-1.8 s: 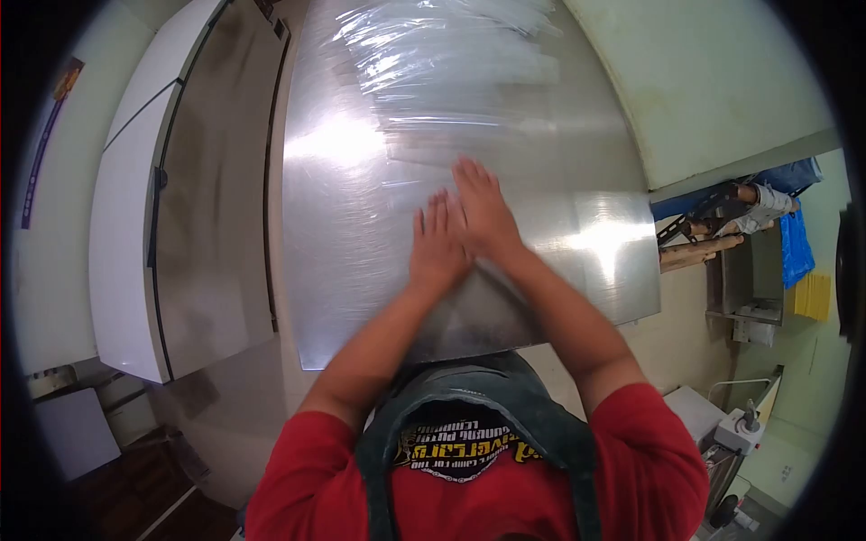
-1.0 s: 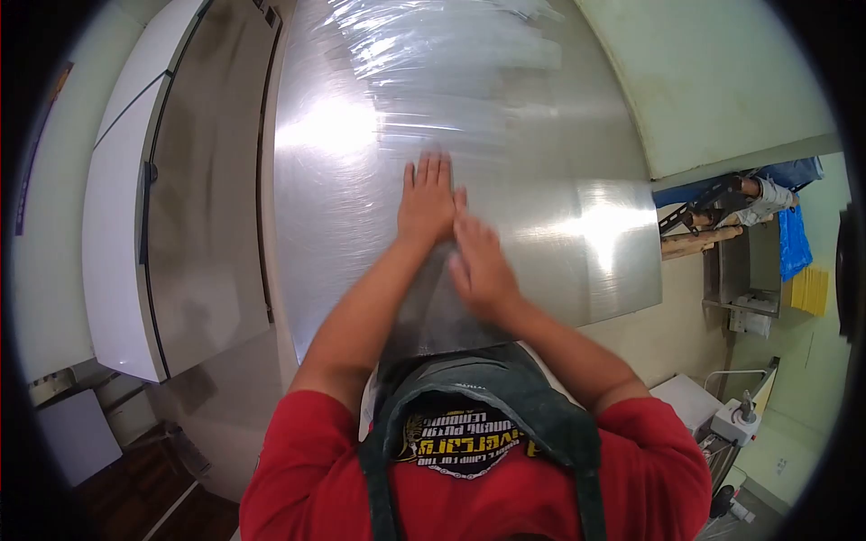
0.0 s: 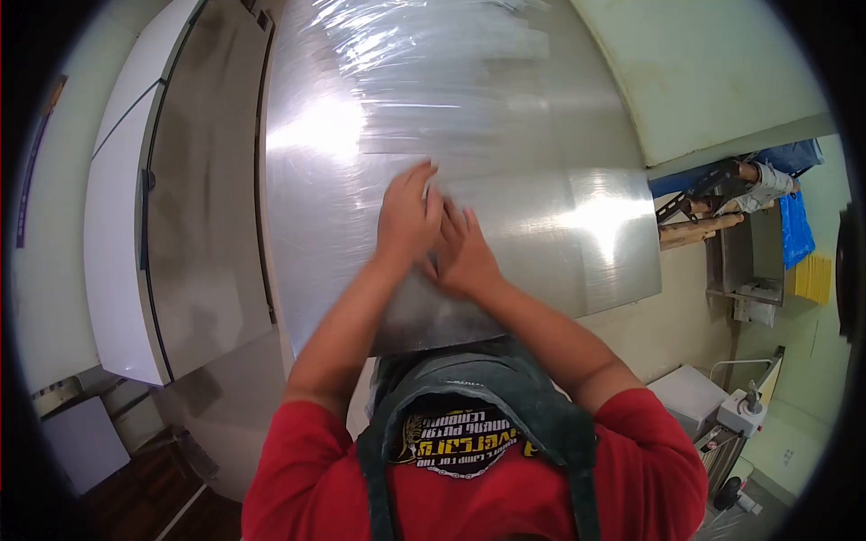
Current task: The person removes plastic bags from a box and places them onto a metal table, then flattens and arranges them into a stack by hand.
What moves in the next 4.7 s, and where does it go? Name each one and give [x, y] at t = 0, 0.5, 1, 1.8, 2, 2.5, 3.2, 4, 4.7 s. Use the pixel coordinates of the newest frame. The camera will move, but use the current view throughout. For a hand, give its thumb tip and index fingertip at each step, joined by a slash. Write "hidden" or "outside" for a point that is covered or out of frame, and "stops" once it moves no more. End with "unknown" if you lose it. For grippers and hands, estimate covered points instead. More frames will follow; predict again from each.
pile of clear plastic bags: [426, 61] [423, 66] [425, 71] [421, 87] [419, 91] [419, 110] [422, 111] [421, 54] [427, 51]
left hand: [434, 188]/[430, 167] [447, 192]/[425, 155] [475, 301]/[459, 263] [481, 288]/[466, 250] [455, 188]/[439, 156] [474, 296]/[458, 260] [469, 286]/[459, 254] [475, 305]/[455, 266] [458, 302]/[443, 266]
right hand: [422, 260]/[427, 213] [433, 290]/[435, 248] [412, 175]/[419, 161] [421, 167]/[426, 155] [447, 265]/[446, 228] [417, 178]/[425, 158] [409, 177]/[413, 148] [411, 177]/[421, 158] [412, 181]/[427, 156]

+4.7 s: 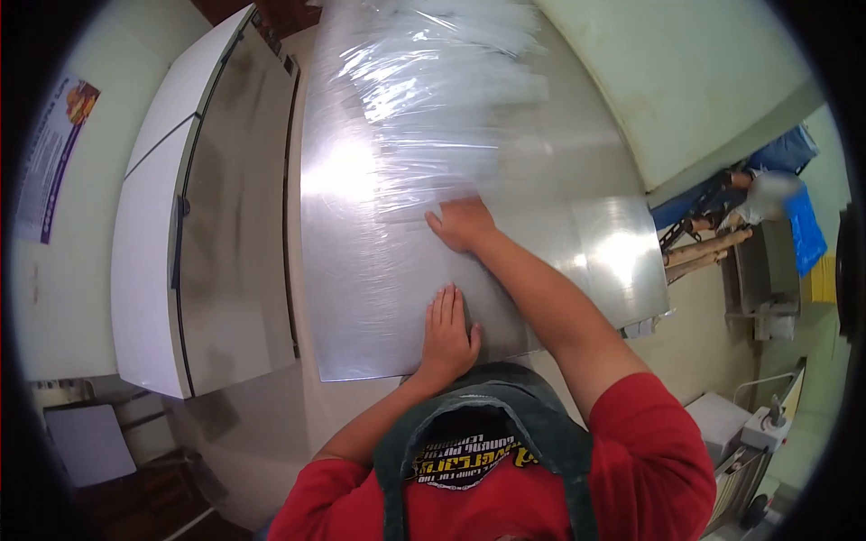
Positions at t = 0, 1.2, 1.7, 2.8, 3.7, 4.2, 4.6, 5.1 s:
pile of clear plastic bags: [440, 101] [432, 86] [432, 86] [432, 86] [434, 88] [429, 88] [434, 89] [433, 81]
left hand: [473, 324]/[459, 291] [443, 221]/[433, 199] [470, 277]/[448, 241] [451, 232]/[448, 215] [470, 305]/[458, 275] [452, 215]/[441, 206] [482, 306]/[462, 270] [455, 248]/[441, 220]
right hand: [431, 216]/[444, 195] [445, 333]/[442, 295] [442, 246]/[443, 218] [447, 292]/[440, 260] [446, 224]/[444, 202] [457, 315]/[455, 283] [449, 208]/[453, 195] [448, 254]/[446, 225]

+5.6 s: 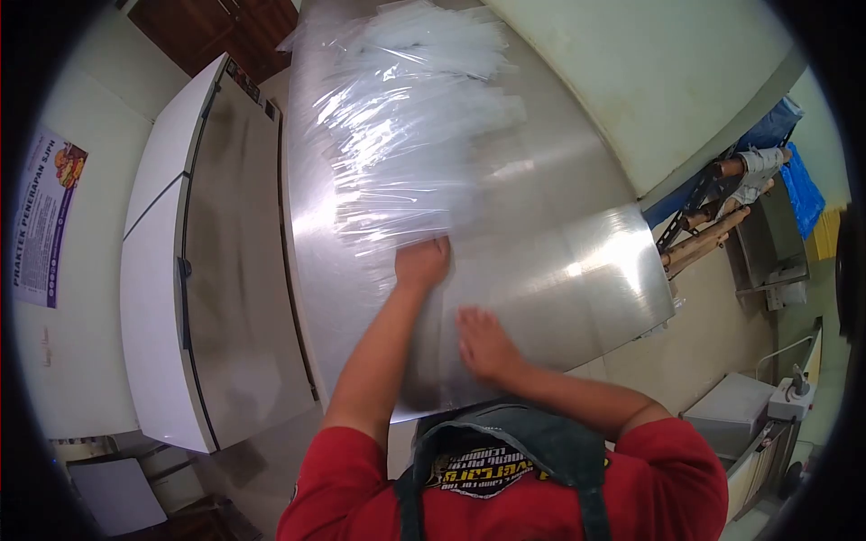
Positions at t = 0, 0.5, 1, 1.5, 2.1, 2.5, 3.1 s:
pile of clear plastic bags: [409, 133] [406, 133] [415, 131] [416, 111] stops
clear plastic bag: hidden hidden [451, 325] [487, 346] [507, 479] [621, 503] hidden
left hand: [448, 238]/[433, 232] [495, 347]/[474, 312] [442, 230]/[436, 223] [487, 377]/[466, 359] [461, 450]/[460, 441] [646, 442]/[664, 437] [716, 369]/[712, 363]
right hand: [463, 344]/[461, 314] [425, 221]/[425, 210] [463, 336]/[457, 304] [516, 337]/[508, 313] [540, 490]/[536, 475] [633, 476]/[639, 465] [790, 389]/[789, 377]

